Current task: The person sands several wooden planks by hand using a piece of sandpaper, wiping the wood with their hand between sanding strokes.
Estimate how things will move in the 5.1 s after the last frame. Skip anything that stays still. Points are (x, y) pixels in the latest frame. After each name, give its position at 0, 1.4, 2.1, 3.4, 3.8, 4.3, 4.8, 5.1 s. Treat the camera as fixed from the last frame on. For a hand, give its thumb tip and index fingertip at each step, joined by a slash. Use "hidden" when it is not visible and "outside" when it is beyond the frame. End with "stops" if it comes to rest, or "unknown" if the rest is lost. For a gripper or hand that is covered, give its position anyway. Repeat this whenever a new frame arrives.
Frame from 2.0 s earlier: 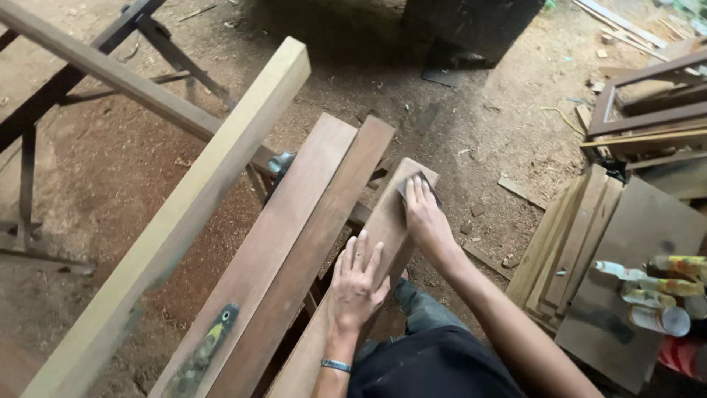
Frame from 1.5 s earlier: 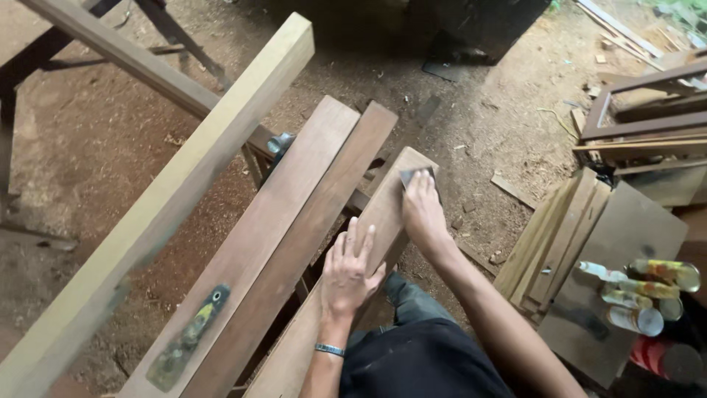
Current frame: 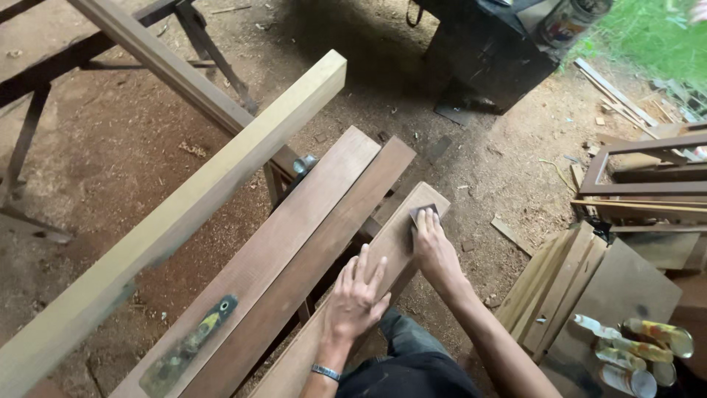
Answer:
dark folded sandpaper: (424, 216) (440, 193) (462, 215) (434, 205) (424, 218) (419, 216) (418, 215) (423, 185)
right hand: (426, 233)/(425, 205) (434, 201)/(439, 195) (470, 213)/(454, 220) (431, 217)/(440, 195) (420, 230)/(423, 206) (415, 230)/(417, 209) (409, 224)/(402, 207) (423, 198)/(418, 181)

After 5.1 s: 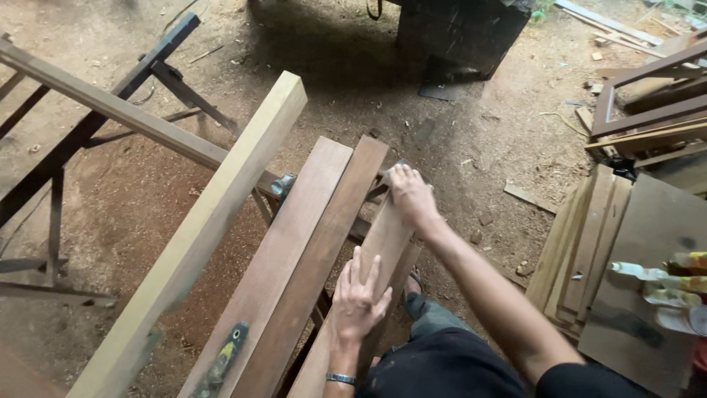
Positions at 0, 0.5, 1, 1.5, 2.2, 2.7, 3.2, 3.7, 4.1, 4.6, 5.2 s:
dark folded sandpaper: (397, 172) (417, 174) (426, 176) (427, 231) (449, 213) (447, 203) (472, 183) (473, 168) (457, 168) (394, 238) (340, 295)
left hand: (387, 290)/(377, 256) (388, 291)/(378, 257) (388, 292)/(378, 258) (390, 294)/(379, 260) (396, 287)/(385, 252) (401, 280)/(380, 239) (408, 272)/(383, 237) (446, 215)/(427, 191) (461, 191)/(441, 166) (418, 263)/(414, 232) (357, 320)/(354, 299)
right hand: (400, 185)/(391, 170) (414, 191)/(412, 174) (424, 189)/(426, 169) (422, 237)/(427, 216) (447, 211)/(447, 208) (444, 198)/(443, 202) (463, 180)/(464, 185) (459, 172)/(468, 167) (458, 171)/(450, 166) (401, 236)/(390, 228) (359, 259)/(361, 265)

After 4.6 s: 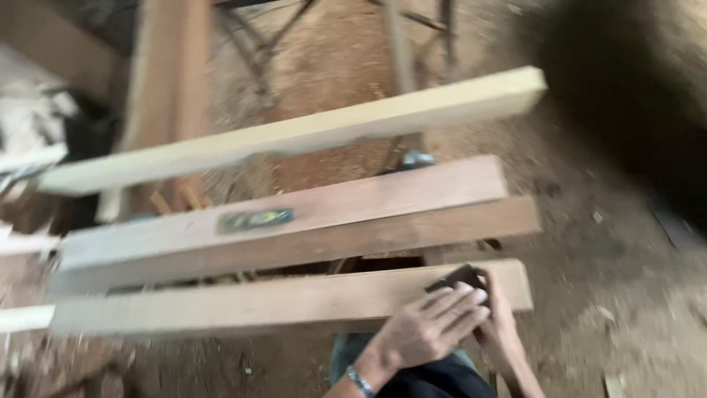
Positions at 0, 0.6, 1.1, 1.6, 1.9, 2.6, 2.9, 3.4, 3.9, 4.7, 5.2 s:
dark folded sandpaper: (461, 284) (379, 266) (358, 263) (315, 273) (316, 276) (258, 277) (208, 281) (258, 280) (280, 257) (228, 263) (249, 271)
left hand: (451, 323)/(478, 303) (368, 295)/(381, 281) (339, 287)/(352, 274) (325, 289)/(325, 276) (330, 299)/(329, 272) (272, 288)/(274, 281) (219, 298)/(221, 279) (269, 293)/(272, 279) (296, 269)/(291, 250) (238, 273)/(248, 253) (256, 284)/(252, 263)
right hand: (468, 290)/(469, 272) (421, 262)/(418, 266) (391, 258)/(396, 262) (398, 252)/(398, 251) (387, 226)/(401, 224) (394, 222)/(408, 228) (396, 226)/(411, 228) (332, 280)/(339, 236) (317, 281)/(312, 229) (315, 277)/(315, 226) (330, 277)/(327, 221)

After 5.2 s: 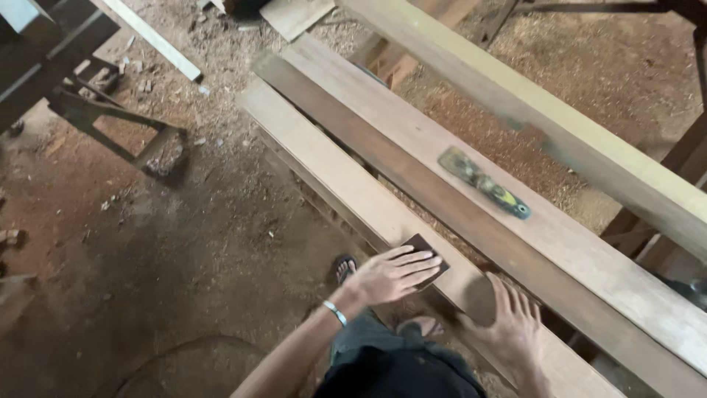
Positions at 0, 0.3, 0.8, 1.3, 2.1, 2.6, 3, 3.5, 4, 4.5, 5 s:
dark folded sandpaper: (422, 261) (304, 156) (317, 176) (350, 214) (361, 186) (356, 180) (350, 186) (293, 139) (274, 123) (256, 110) (271, 130)
left hand: (417, 276)/(434, 261) (321, 163)/(317, 150) (313, 190)/(322, 183) (340, 234)/(358, 224) (375, 206)/(373, 184) (364, 205)/(363, 178) (358, 209)/(368, 187) (303, 155)/(307, 143) (277, 136)/(282, 123) (267, 122)/(262, 105) (274, 145)/(280, 125)
right hand: (458, 320)/(495, 276) (487, 300)/(505, 293) (514, 295)/(525, 303) (522, 297)/(536, 306) (509, 301)/(517, 302) (446, 245)/(450, 239) (414, 209)/(421, 205) (432, 213)/(439, 212) (438, 216)/(442, 216) (435, 211)/(439, 212) (437, 218)/(440, 221)

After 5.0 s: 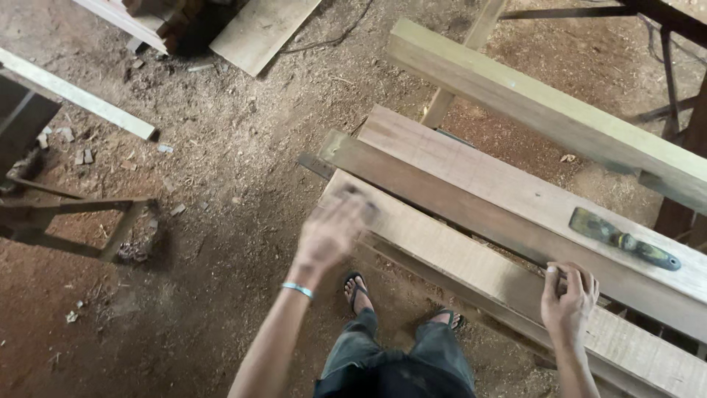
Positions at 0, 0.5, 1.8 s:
dark folded sandpaper: (357, 205) (455, 265) (412, 228)
left hand: (363, 222)/(369, 199) (462, 288)/(469, 273) (409, 248)/(416, 234)
right hand: (551, 268)/(553, 270) (552, 272)/(552, 273) (570, 271)/(569, 275)

